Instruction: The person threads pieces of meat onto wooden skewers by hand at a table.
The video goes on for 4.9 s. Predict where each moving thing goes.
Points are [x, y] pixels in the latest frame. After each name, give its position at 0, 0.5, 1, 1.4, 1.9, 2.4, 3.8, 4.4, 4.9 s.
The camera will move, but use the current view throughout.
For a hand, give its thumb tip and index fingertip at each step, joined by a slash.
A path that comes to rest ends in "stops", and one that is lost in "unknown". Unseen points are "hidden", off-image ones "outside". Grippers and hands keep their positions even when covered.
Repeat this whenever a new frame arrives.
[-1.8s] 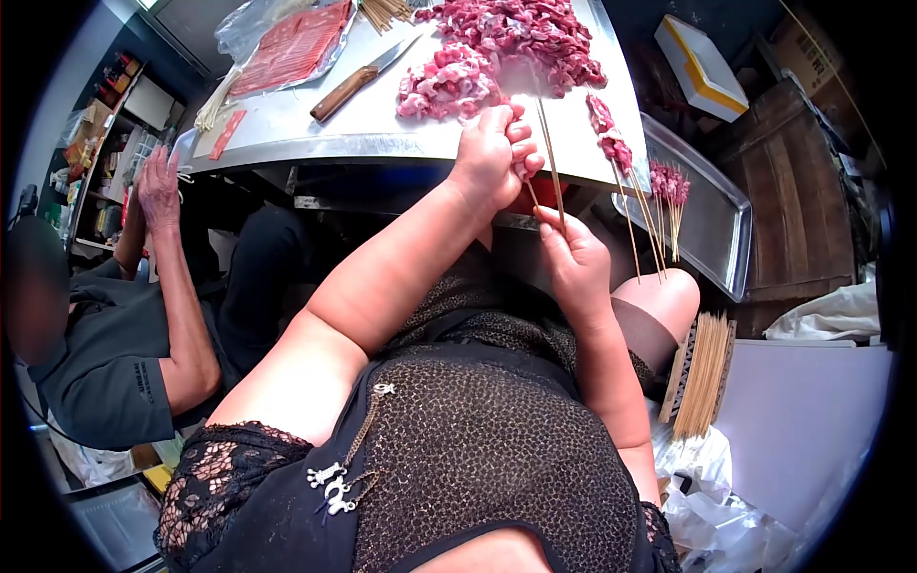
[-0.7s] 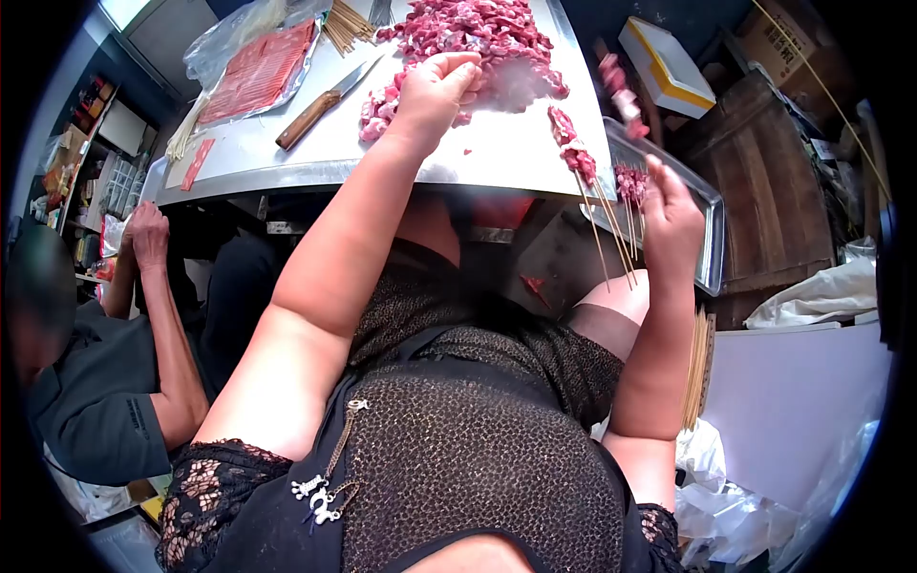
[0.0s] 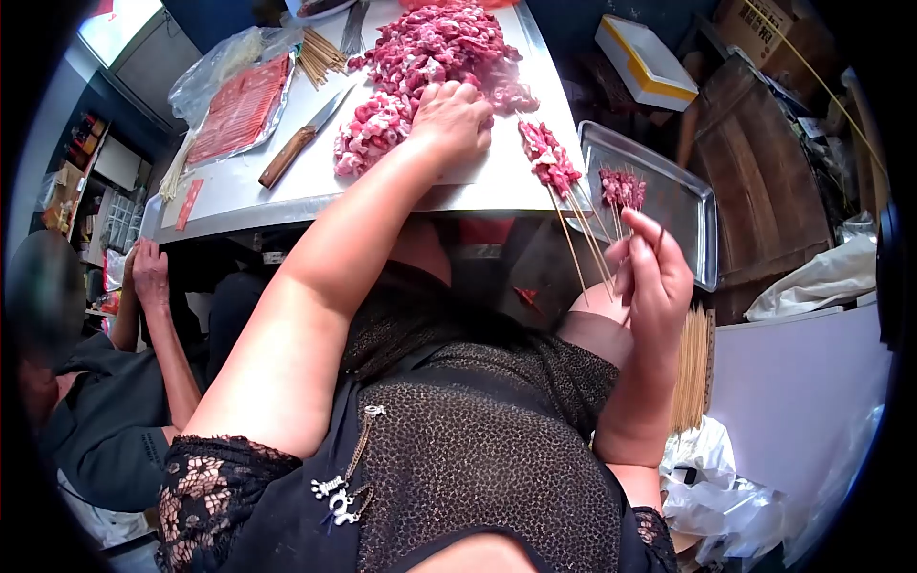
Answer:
wooden skewer: hidden [508, 263] [501, 187] [480, 170] [447, 170] [449, 180] [499, 175] [457, 175] [458, 184]
wooden skewer: hidden [512, 266] [504, 187] [500, 168] [486, 178] [481, 179] [533, 170] [496, 179] [495, 187]
red meat piece: hidden hidden hidden [409, 101] [400, 104] [403, 128] [501, 182] [473, 202] [474, 210]
left hand: [485, 131]/[487, 111] [437, 167]/[447, 146] [443, 126]/[447, 121] [408, 97]/[422, 97] [391, 102]/[407, 100] [392, 124]/[412, 122] [424, 118]/[418, 116] [402, 108]/[420, 109] [402, 109]/[407, 102]
right hand: [635, 242]/[624, 220] [513, 324]/[493, 319] [512, 235]/[488, 245] [498, 233]/[500, 226] [496, 246]/[488, 230] [502, 247]/[497, 230] [518, 237]/[507, 220] [499, 251]/[489, 235] [502, 254]/[493, 240]

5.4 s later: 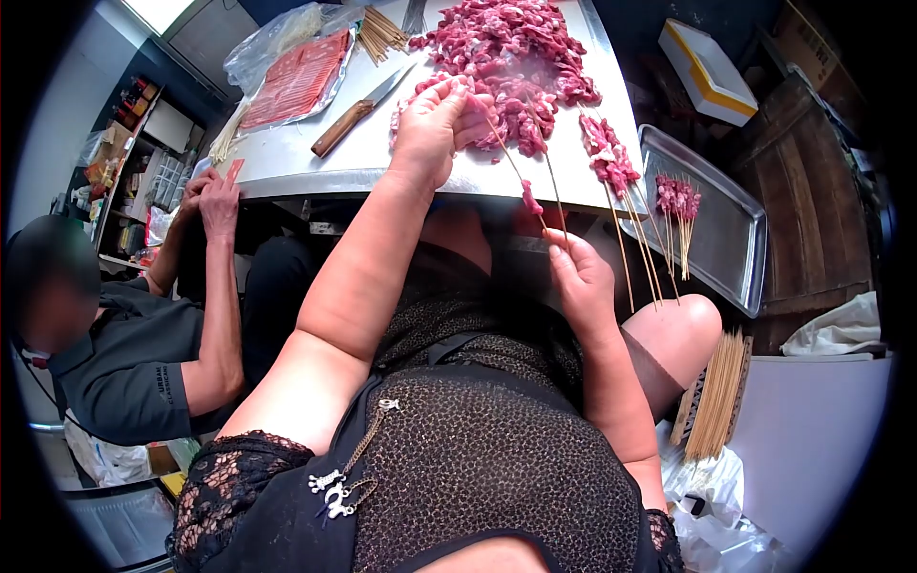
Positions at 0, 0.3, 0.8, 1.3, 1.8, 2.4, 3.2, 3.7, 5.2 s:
wooden skewer: [514, 169] [513, 165] [515, 170] [519, 178] [542, 230] [519, 244] [517, 239] [518, 241] [505, 195]
wooden skewer: [553, 180] [551, 179] [552, 181] [553, 186] [572, 281] [575, 564] [541, 553] [551, 557] [522, 222]
red meat piece: [532, 201] [531, 201] [535, 202] [539, 207] [528, 203] [511, 221] [512, 221] [513, 222] [512, 210]
fatty pink meat piece: [474, 100] [476, 106] [476, 111] [491, 133] [491, 132] [495, 155] [494, 153] [495, 155] [477, 134]
left hand: [470, 92]/[474, 86] [464, 94]/[462, 82] [467, 99]/[462, 86] [475, 115]/[473, 101] [477, 113]/[476, 106] [487, 134]/[489, 123] [488, 136]/[489, 122] [488, 134]/[488, 121] [458, 112]/[461, 103]
right hand: [554, 251]/[548, 233] [553, 251]/[547, 234] [560, 253]/[557, 236] [566, 252]/[563, 236] [607, 267]/[599, 248] unknown

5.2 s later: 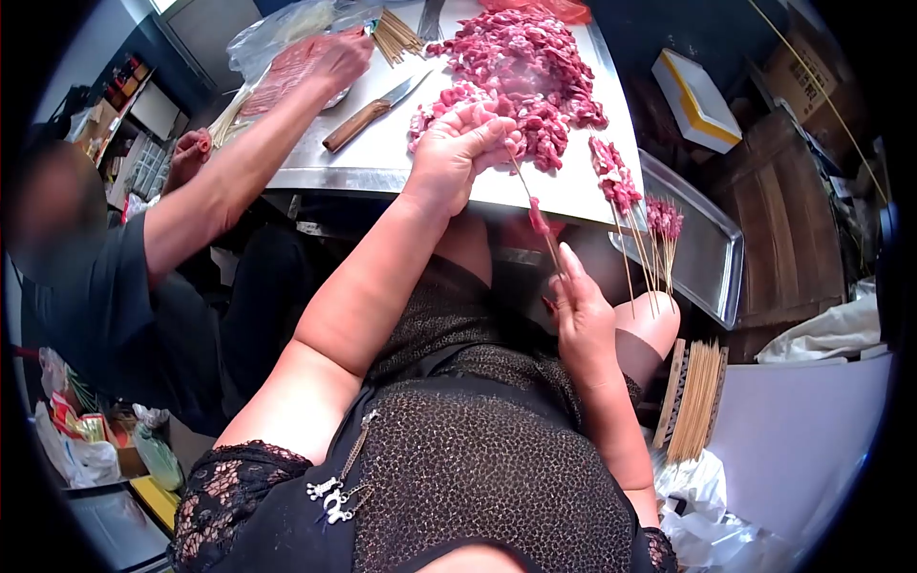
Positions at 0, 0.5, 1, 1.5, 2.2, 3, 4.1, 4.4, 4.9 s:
wooden skewer: [533, 203] [539, 212] [525, 208] [522, 187] [595, 166] [572, 184] [598, 187] stops
wooden skewer: [545, 229] [548, 219] [565, 219] [589, 219] [658, 198] [621, 206] [652, 210] stops
red meat piece: [539, 218] [546, 225] [533, 222] [521, 194] [595, 171] [572, 185] [598, 186] stops
fatty pink meat piece: [510, 143] [504, 144] [497, 150] [516, 170] [594, 141] [569, 159] [599, 158] stops
left hand: [496, 121]/[497, 113] [491, 125]/[506, 126] [483, 133]/[499, 130] [479, 102]/[507, 103] [533, 97]/[515, 94] [523, 112]/[523, 119] [550, 167]/[544, 163] [546, 150]/[545, 140] [544, 142]/[528, 130]
right hand: [558, 286]/[561, 254] [577, 285]/[575, 258] [560, 280]/[558, 260] [548, 251]/[531, 234] [597, 229]/[591, 207] [579, 243]/[571, 224] [595, 242]/[589, 222] stops

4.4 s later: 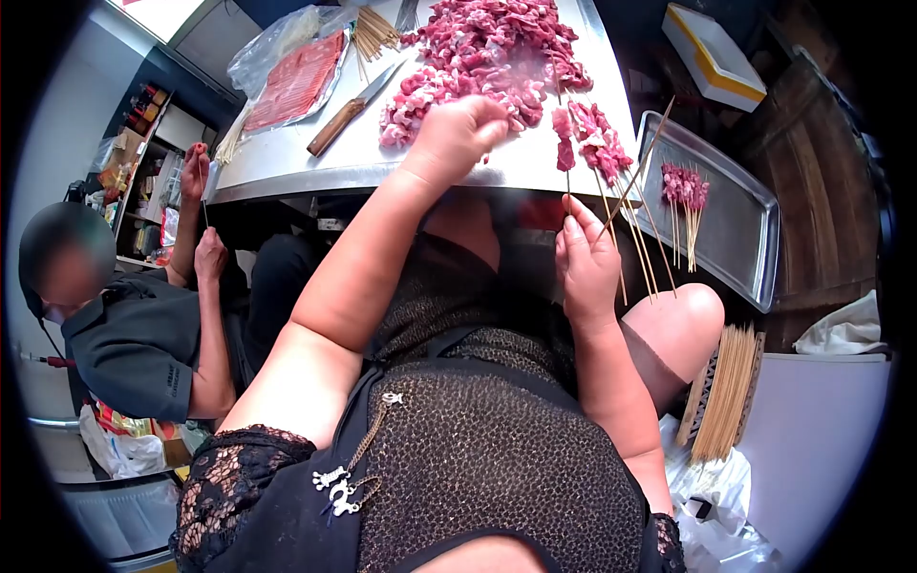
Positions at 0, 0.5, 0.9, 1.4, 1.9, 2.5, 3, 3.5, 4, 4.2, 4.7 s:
left hand: [503, 123]/[503, 113] [503, 115]/[486, 105] [482, 80]/[489, 79] [508, 94]/[504, 86] [493, 72]/[497, 69] [523, 108]/[530, 97] [504, 57]/[513, 60] [531, 104]/[531, 93] [526, 105]/[522, 105] [498, 74]/[508, 74] [532, 122]/[537, 113]

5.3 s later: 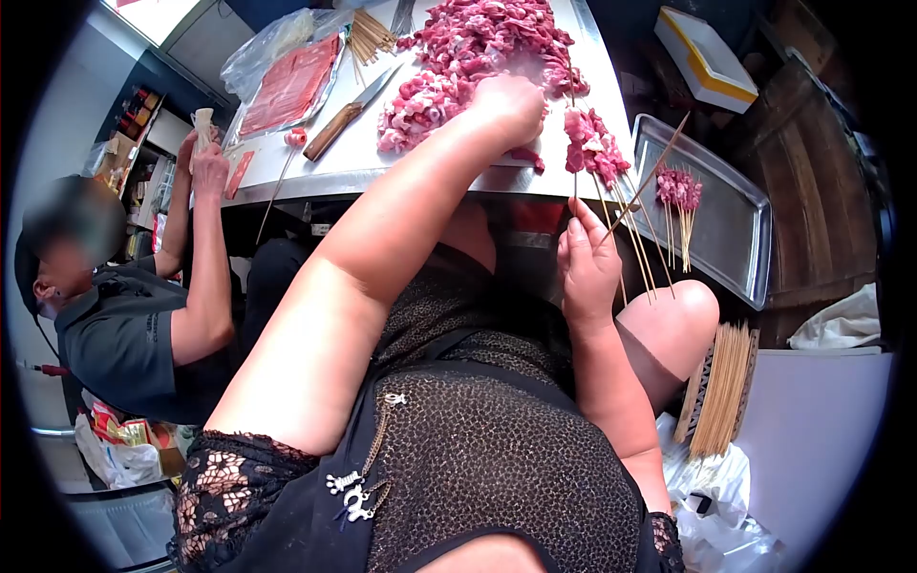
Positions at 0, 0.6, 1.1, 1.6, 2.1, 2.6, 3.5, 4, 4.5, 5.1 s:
wooden skewer: [575, 159] [573, 161] [578, 161] [571, 164] [557, 166] [533, 175] [506, 190] [493, 194] [497, 191] [507, 191]
wooden skewer: [648, 180] [644, 184] [653, 183] [641, 194] [628, 190] [593, 194] [564, 196] [546, 189] [549, 187] [565, 186]
red meat piece: [575, 160] [573, 163] [578, 162] [571, 167] [557, 169] [533, 177] [507, 192] [498, 199] [503, 198] [512, 195]
fatty pink meat piece: [575, 126] [571, 129] [577, 127] [571, 133] [554, 136] [524, 151] [489, 161] [481, 178] [487, 173] [493, 169]
red meat piece: hidden hidden hidden hidden hidden [463, 116] [441, 115] [431, 102] [449, 109] [456, 98]
left hand: [531, 121]/[523, 117] [495, 74]/[505, 78] [528, 162]/[521, 154] [461, 112]/[475, 100] [438, 114]/[440, 115] [458, 120]/[465, 114] [423, 112]/[451, 117] [418, 101]/[440, 102] [438, 107]/[459, 108] [441, 97]/[462, 95]
right hand: [572, 224]/[567, 203] [571, 226]/[566, 205] [576, 228]/[570, 207] [569, 232]/[564, 209] [559, 233]/[554, 211] [546, 238]/[544, 216] [532, 246]/[528, 224] [529, 253]/[523, 233] [531, 250]/[527, 230] [539, 249]/[533, 230]

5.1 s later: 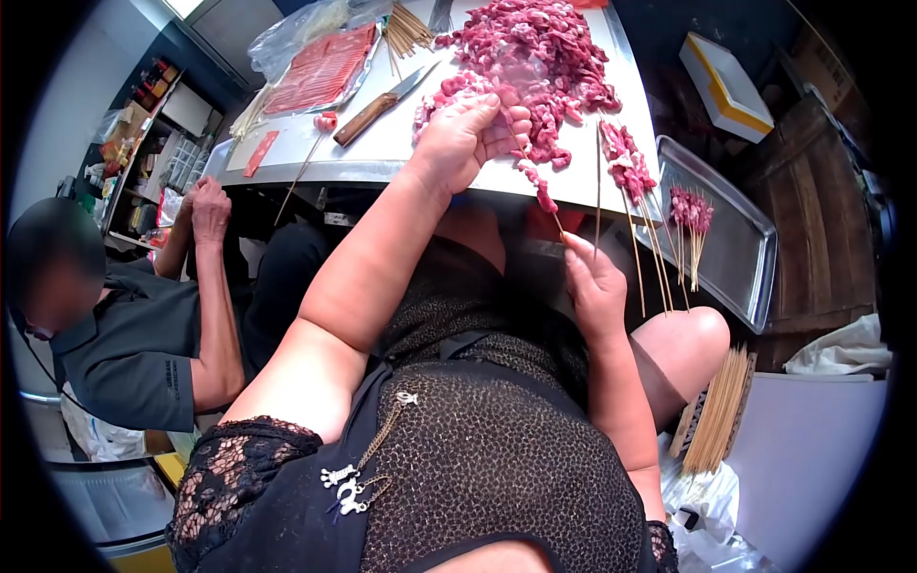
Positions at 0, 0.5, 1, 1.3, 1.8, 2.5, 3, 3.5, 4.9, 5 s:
wooden skewer: [545, 196] [536, 200] [535, 200] [537, 200] [527, 206] [516, 204] [518, 218] [620, 199] [642, 203] [642, 203]
wooden skewer: [599, 198] [584, 204] [592, 201] [580, 204] [597, 212] [587, 210] [561, 216] hidden [539, 172] [541, 176]
red meat piece: [547, 201] [538, 204] [536, 204] [539, 205] [528, 207] [519, 205] [513, 204] hidden hidden hidden
fatty pink meat piece: [532, 173] [528, 181] [524, 179] [527, 180] [519, 175] [510, 178] hidden hidden hidden hidden
red meat piece: [504, 100] [504, 117] [494, 110] [500, 120] [504, 122] [501, 147] [512, 166] hidden hidden hidden
left hand: [491, 97]/[511, 99] [492, 117]/[507, 109] [477, 103]/[497, 99] [484, 112]/[504, 108] [488, 120]/[508, 116] [489, 132]/[510, 134] [502, 139]/[521, 143] [507, 104]/[526, 90] [489, 99]/[515, 100] [491, 100]/[516, 103]
right hand: [569, 255]/[564, 237] [560, 257]/[557, 239] [558, 256]/[554, 238] [561, 258]/[559, 239] [549, 262]/[536, 245] [533, 260]/[528, 243] [536, 276]/[532, 253] [637, 255]/[639, 220] [570, 245]/[568, 224] [568, 252]/[565, 231]

